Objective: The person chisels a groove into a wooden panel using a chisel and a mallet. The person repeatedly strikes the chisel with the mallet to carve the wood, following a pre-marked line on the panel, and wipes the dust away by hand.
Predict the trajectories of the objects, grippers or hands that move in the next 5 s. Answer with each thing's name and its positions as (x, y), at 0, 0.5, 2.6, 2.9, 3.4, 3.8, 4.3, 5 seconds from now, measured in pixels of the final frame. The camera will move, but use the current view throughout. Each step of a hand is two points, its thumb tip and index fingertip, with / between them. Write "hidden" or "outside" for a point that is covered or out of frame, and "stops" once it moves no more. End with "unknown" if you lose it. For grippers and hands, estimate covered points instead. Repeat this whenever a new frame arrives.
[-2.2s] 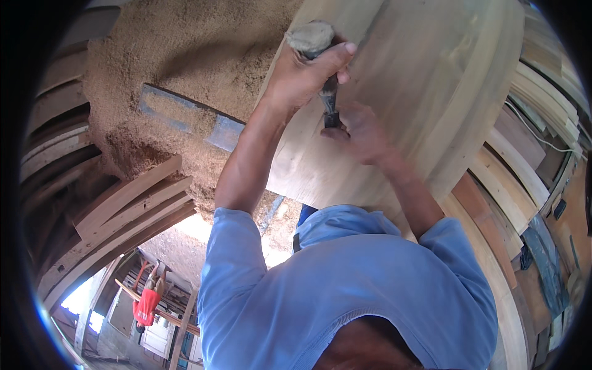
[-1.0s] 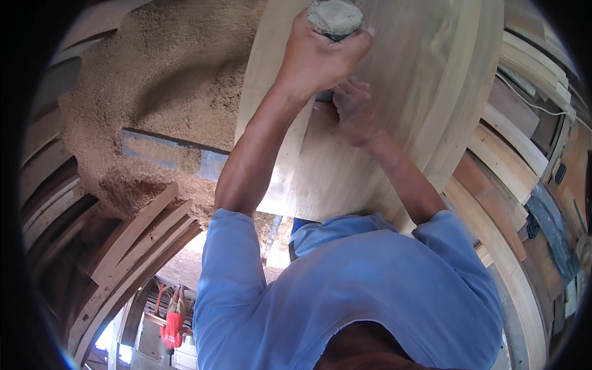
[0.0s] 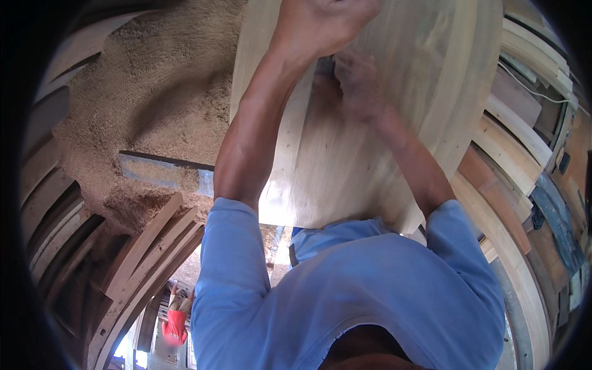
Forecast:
metal chisel with dark handle and mushroomed end: (326, 61) (329, 32) (330, 27) (332, 13) (336, 18) (340, 34) (369, 1) (409, 114)
left hand: outside outside outside outside outside outside (443, 64)/(457, 41) (300, 60)/(240, 35)
right hand: (325, 72)/(330, 62) (323, 52)/(332, 45) (325, 61)/(331, 53) (321, 73)/(329, 65) (327, 63)/(333, 55) (328, 50)/(332, 40) (375, 34)/(382, 13) (424, 157)/(421, 117)

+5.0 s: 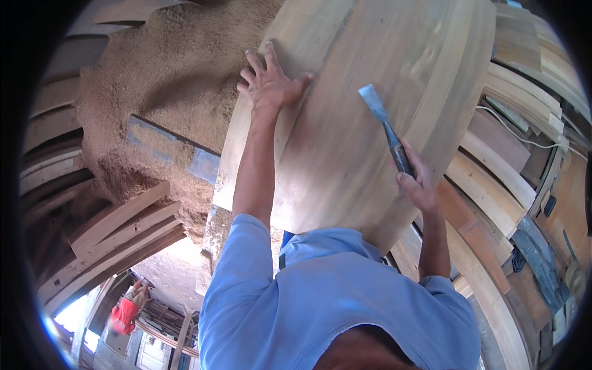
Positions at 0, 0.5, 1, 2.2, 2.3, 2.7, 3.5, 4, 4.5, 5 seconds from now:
metal chisel with dark handle and mushroomed end: (390, 135) (362, 100) (367, 95) (364, 103) (377, 114) (370, 116) (346, 118) (349, 122) (341, 141) (324, 147)
left hand: (306, 75)/(264, 43) (255, 77)/(247, 82) (254, 78)/(248, 83) (254, 78)/(248, 81) (253, 76)/(247, 80) (254, 78)/(249, 82) (251, 78)/(250, 85) (254, 74)/(254, 83) stops
right hand: (400, 174)/(402, 140) (391, 124)/(380, 106) (400, 119)/(387, 100) (398, 127)/(387, 107) (402, 132)/(392, 111) (392, 134)/(381, 113) (379, 144)/(371, 122) (379, 144)/(371, 121) (371, 164)/(362, 140) (356, 174)/(348, 151)

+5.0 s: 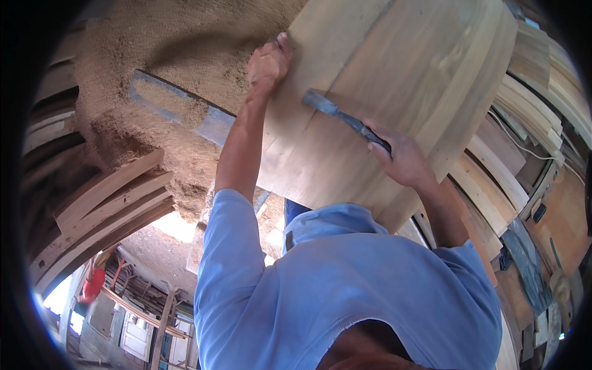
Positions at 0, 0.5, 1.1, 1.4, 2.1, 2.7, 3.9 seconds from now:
metal chisel with dark handle and mushroomed end: (351, 121) (361, 146) (346, 155) (351, 144) (396, 145) (387, 128) (339, 84)
left hand: (283, 37)/(278, 50) (283, 34)/(277, 47) (282, 34)/(275, 47) (284, 29)/(277, 41) (310, 108)/(288, 71) (378, 128)/(404, 94) (377, 77)/(356, 82)
right hand: (381, 150)/(373, 128) (379, 167)/(372, 143) (367, 177)/(361, 151) (375, 169)/(372, 147) (405, 177)/(405, 157) (425, 126)/(395, 104) (318, 122)/(326, 114)

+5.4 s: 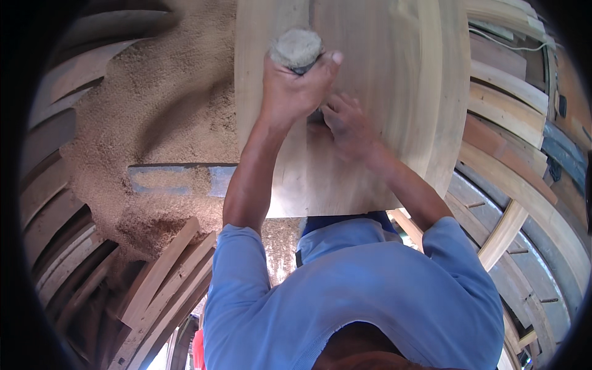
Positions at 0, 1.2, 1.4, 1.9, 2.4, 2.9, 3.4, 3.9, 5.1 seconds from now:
metal chisel with dark handle and mushroomed end: (303, 76) (309, 14) (295, 11) (293, 11) (296, 29) (296, 48) (387, 36) (405, 11) outside
left hand: (339, 46)/(323, 51) outside outside outside outside (328, 8)/(318, 8) (372, 59)/outside (313, 18)/outside outside
right hand: (317, 115)/(318, 104) (313, 43)/(315, 31) (313, 61)/(316, 51) (315, 62)/(318, 54) (315, 72)/(318, 65) (319, 85)/(320, 75) (354, 66)/(354, 61) (367, 40)/(371, 42) (318, 17)/(324, 6)

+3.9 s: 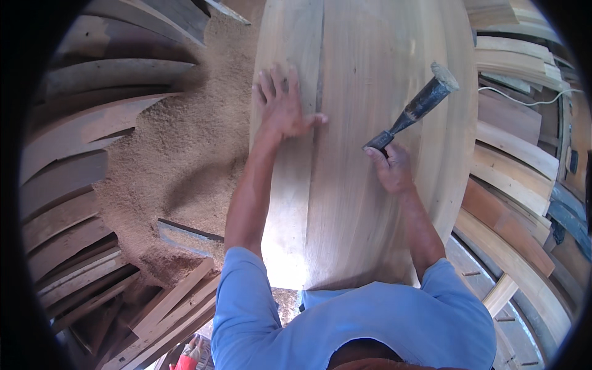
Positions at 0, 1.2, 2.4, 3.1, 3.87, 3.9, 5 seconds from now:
metal chisel with dark handle and mushroomed end: (411, 113) (321, 82) (325, 60) (326, 57) (324, 26) (327, 22) (339, 27)
left hand: (325, 116)/(291, 67) (332, 37)/(322, 51) outside/(339, 1) (344, 3)/(334, 12) outside outside outside
right hand: (369, 148)/(373, 148) (327, 121)/(334, 108) (323, 81)/(334, 76) (323, 81)/(333, 73) (321, 49)/(333, 46) (322, 43)/(334, 41) (334, 34)/(339, 27)

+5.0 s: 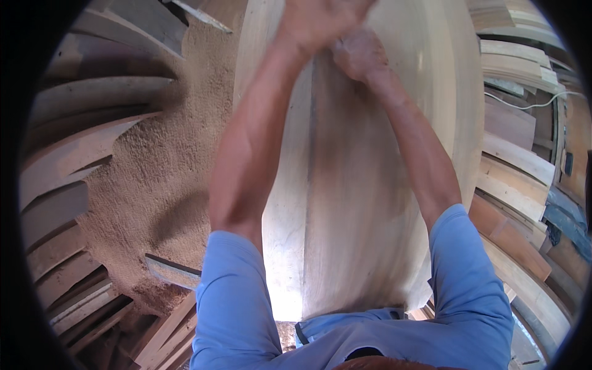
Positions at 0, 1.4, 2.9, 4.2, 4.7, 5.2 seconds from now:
metal chisel with dark handle and mushroomed end: (333, 39) (401, 198) (339, 264) (419, 253) (475, 269) (486, 239)
large glued wooden panel: (363, 116) (363, 116) (363, 116) (363, 116) (343, 92) (323, 103)
left hand: outside (328, 274)/(307, 242) (269, 266)/(244, 266) (265, 252)/(236, 251) (289, 242)/(262, 233) (341, 233)/(309, 232)
right hand: (325, 45)/(331, 37) (399, 238)/(410, 201) (373, 282)/(359, 260) (420, 272)/(418, 257) (472, 281)/(468, 271) (488, 251)/(484, 242)

